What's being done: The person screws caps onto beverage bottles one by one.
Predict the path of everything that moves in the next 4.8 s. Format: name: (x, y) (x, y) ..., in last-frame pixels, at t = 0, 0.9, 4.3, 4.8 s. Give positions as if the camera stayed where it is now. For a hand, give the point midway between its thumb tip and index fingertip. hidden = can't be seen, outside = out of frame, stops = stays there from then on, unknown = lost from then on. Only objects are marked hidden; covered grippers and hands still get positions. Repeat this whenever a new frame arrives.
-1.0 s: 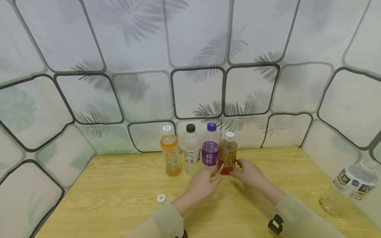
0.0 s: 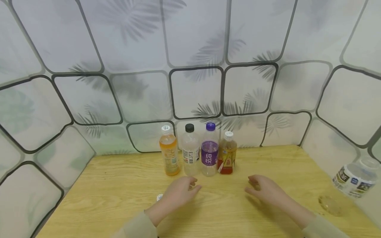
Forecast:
left hand: (199, 184) (171, 186) (160, 201) (159, 201)
right hand: (247, 182) (270, 192) unknown

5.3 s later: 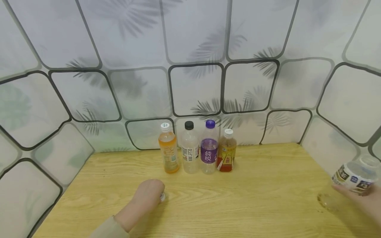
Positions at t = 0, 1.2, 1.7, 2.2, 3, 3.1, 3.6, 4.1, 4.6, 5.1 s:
clear plastic bottle with white label: hidden (344, 175) (335, 163) (309, 150) (269, 146) (264, 146) (244, 151) (229, 161) (218, 168) (210, 178)

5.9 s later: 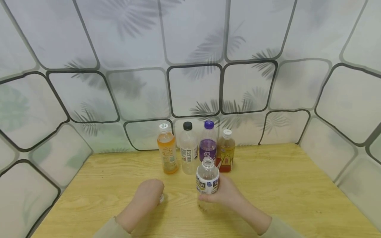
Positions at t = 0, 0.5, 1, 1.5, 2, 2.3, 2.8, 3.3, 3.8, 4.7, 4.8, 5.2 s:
white bottle cap: (161, 198) (161, 198) (164, 192) (168, 183) (176, 170) (181, 163) (195, 154) (205, 154) (209, 156) stops
left hand: (157, 197) (157, 197) (160, 193) (165, 188) (173, 176) (176, 169) (189, 161) (199, 161) (205, 164) (208, 165) (209, 165) (211, 163)

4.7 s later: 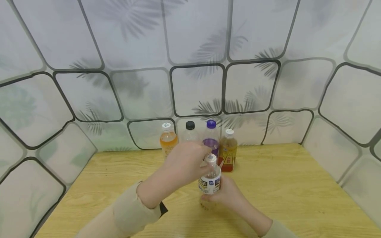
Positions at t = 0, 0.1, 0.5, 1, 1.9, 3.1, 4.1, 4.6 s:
left hand: (210, 164) (211, 164) (213, 162) (213, 161) (215, 160) (215, 162) (219, 160) (212, 165)

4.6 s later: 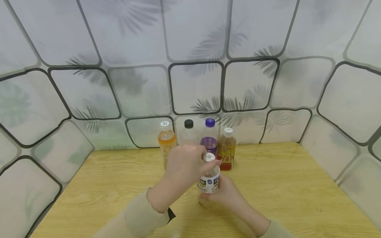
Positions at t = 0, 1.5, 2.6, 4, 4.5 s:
left hand: (210, 163) (216, 164) (218, 163) (206, 184) (205, 186)
right hand: (201, 185) (202, 184) (202, 185) (206, 190) (207, 191)

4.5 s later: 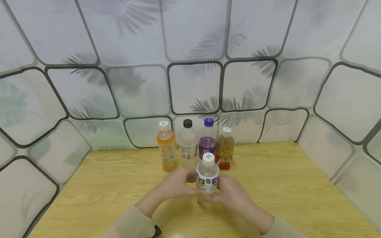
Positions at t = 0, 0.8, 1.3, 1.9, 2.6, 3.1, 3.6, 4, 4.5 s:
clear plastic bottle with white label: (207, 182) (220, 179) (232, 176) (243, 166) (248, 155) (248, 149) (247, 147) stops
white bottle cap: (208, 158) (225, 155) (238, 152) (251, 142) (256, 131) (256, 126) (253, 124) (252, 123) (250, 125)
left hand: (205, 186) (216, 181) (226, 179) (232, 174) (236, 168) (238, 164) (240, 164) stops
right hand: (206, 190) (217, 188) (228, 184) (240, 177) (246, 167) (246, 161) (245, 158) (244, 158) (242, 157)

